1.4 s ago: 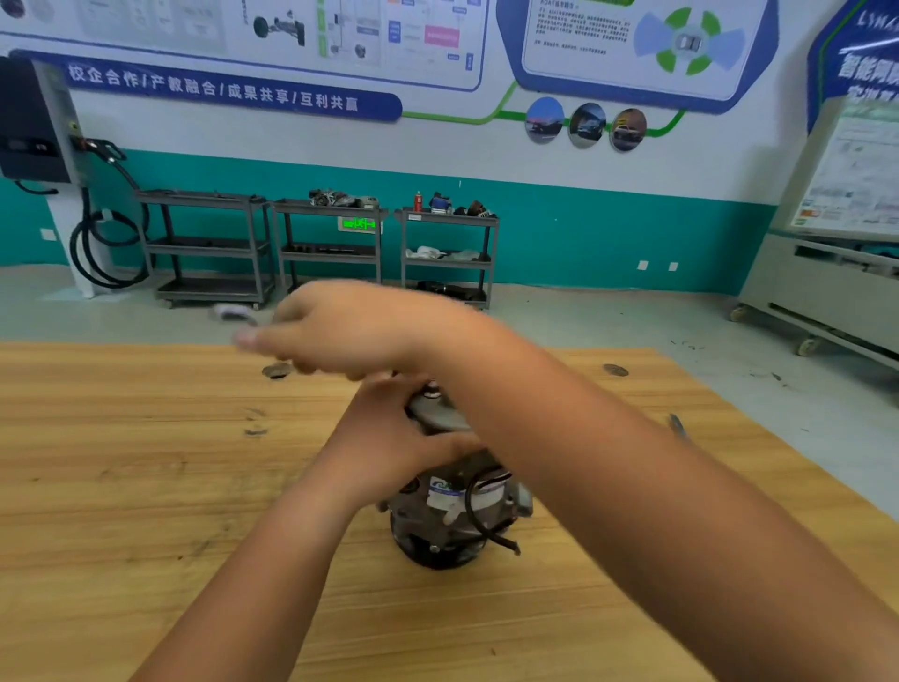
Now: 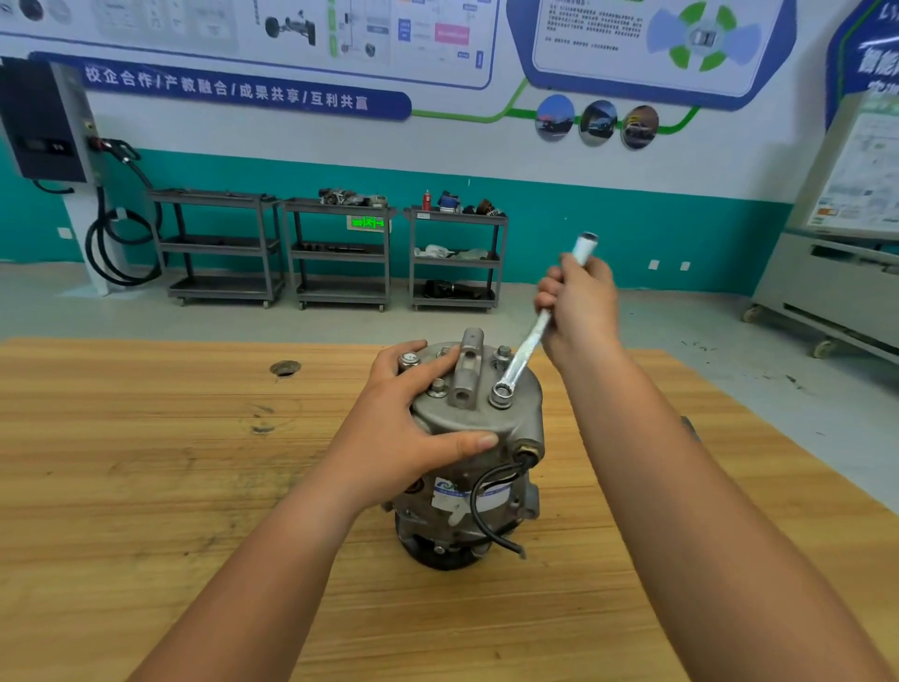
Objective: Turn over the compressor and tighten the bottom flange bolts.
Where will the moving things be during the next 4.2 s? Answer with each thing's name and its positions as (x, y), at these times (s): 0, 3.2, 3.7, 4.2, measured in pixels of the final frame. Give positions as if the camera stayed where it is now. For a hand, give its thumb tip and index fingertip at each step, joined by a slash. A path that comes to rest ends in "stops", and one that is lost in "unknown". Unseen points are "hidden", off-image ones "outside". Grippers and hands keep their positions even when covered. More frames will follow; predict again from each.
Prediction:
silver ring wrench: (541, 323) (370, 368) (378, 339) (428, 289)
right hand: (565, 262)/(564, 254) (289, 377)/(304, 384) (280, 313)/(297, 337) (340, 209)/(348, 253)

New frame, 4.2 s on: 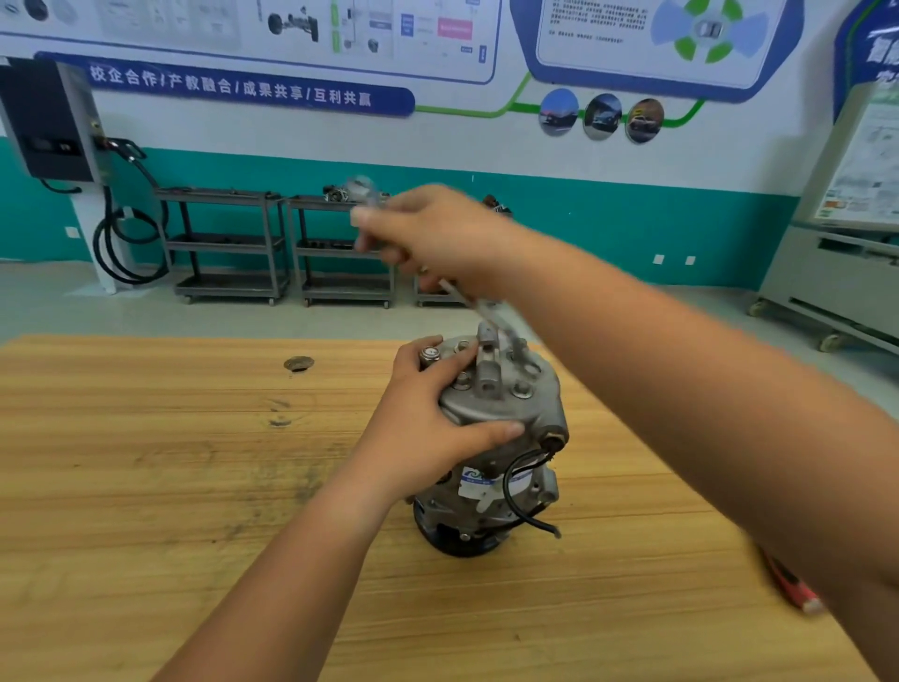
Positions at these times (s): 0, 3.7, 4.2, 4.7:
silver ring wrench: (447, 284) (465, 290) (604, 418) (466, 289)
left hand: (522, 431)/(477, 335) (518, 392)/(474, 324) stops
right hand: (362, 206)/(369, 250) (419, 257)/(407, 262) (596, 455)/(594, 450) (421, 282)/(417, 280)

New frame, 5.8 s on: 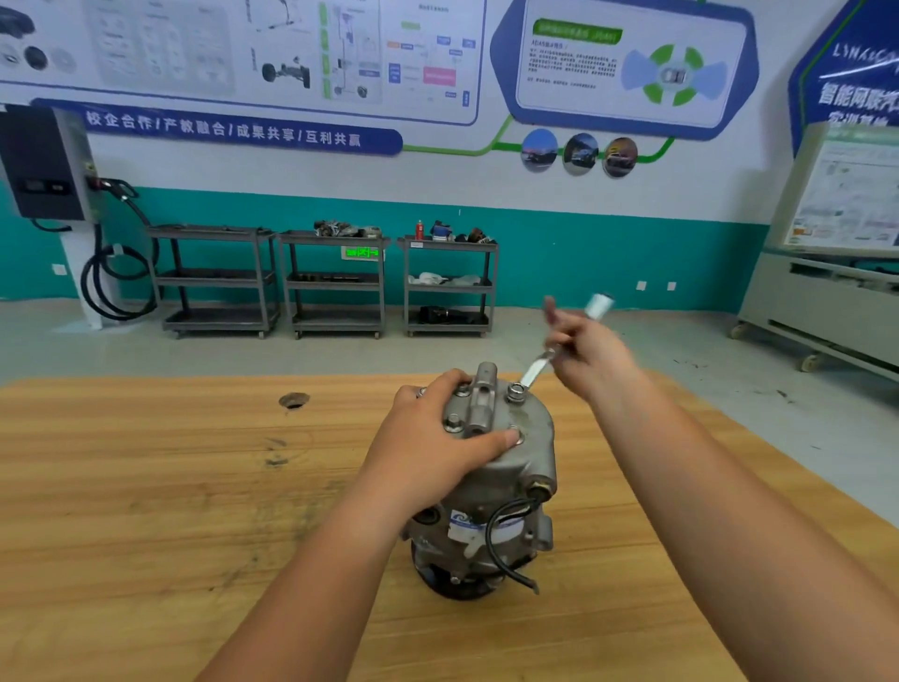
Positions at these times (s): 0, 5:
silver ring wrench: (558, 347) (449, 329)
right hand: (553, 314)/(569, 309) (389, 293)/(394, 309)

